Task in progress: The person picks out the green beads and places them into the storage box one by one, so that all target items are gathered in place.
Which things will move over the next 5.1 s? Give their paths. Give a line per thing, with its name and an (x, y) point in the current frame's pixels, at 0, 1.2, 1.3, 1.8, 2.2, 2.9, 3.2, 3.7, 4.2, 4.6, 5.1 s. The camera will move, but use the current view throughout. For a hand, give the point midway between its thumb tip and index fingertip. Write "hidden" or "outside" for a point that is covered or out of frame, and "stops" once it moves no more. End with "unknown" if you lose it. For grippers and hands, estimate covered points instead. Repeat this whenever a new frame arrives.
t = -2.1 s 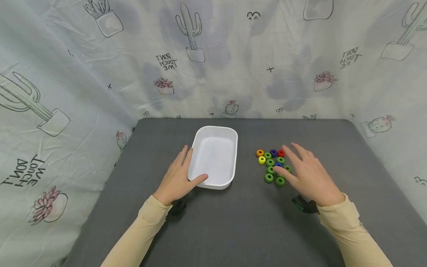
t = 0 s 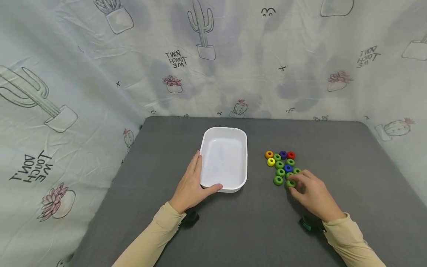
green bead: (291, 184) (251, 150) (246, 147) (224, 141) (215, 143) (212, 146) stops
right hand: (288, 187) (247, 152) (242, 149) (220, 143) (211, 143) (210, 145) (210, 144) (211, 142) (216, 147) (231, 158) (258, 168)

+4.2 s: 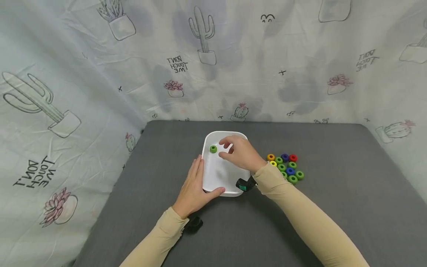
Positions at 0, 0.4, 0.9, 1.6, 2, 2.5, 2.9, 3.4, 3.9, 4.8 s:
right hand: (217, 151) (232, 161) (259, 171) (289, 173) (297, 173) (300, 174) (299, 175) (299, 177) (299, 176) (297, 169)

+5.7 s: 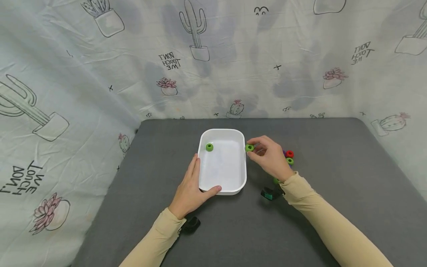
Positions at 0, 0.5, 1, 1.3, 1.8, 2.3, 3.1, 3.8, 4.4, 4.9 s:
green bead: (250, 148) (228, 140) (220, 140) (218, 142) (217, 145) stops
right hand: (246, 149) (226, 141) (216, 141) (214, 143) (214, 145) (214, 146) (214, 140) (224, 149) (245, 163) (265, 174)

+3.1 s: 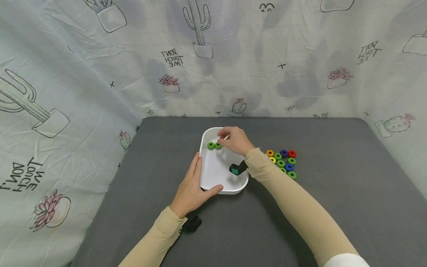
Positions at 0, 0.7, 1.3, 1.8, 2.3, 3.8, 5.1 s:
right hand: (216, 139) (226, 148) (247, 163) (268, 174) (281, 179) (290, 179) (288, 178)

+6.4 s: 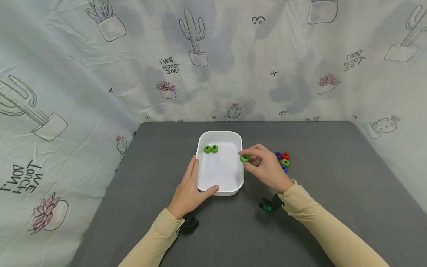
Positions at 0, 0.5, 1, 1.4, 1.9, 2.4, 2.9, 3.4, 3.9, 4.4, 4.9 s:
green bead: (245, 158) (229, 153) (218, 146) (210, 146) (207, 150) (206, 154) stops
right hand: (239, 160) (225, 154) (214, 148) (206, 147) (205, 152) (204, 153) (206, 149) (209, 146) (214, 149) (224, 154) (241, 161)

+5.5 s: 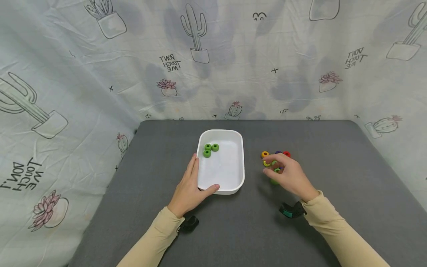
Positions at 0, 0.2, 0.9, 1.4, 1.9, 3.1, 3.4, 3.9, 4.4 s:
green bead: (274, 182) (274, 182) (274, 182) (275, 181) (273, 182) (264, 172) (247, 159) (229, 151) (219, 147)
right hand: (262, 168) (270, 170) (274, 179) (272, 183) (270, 185) (261, 174) (243, 162) (225, 154) (215, 148)

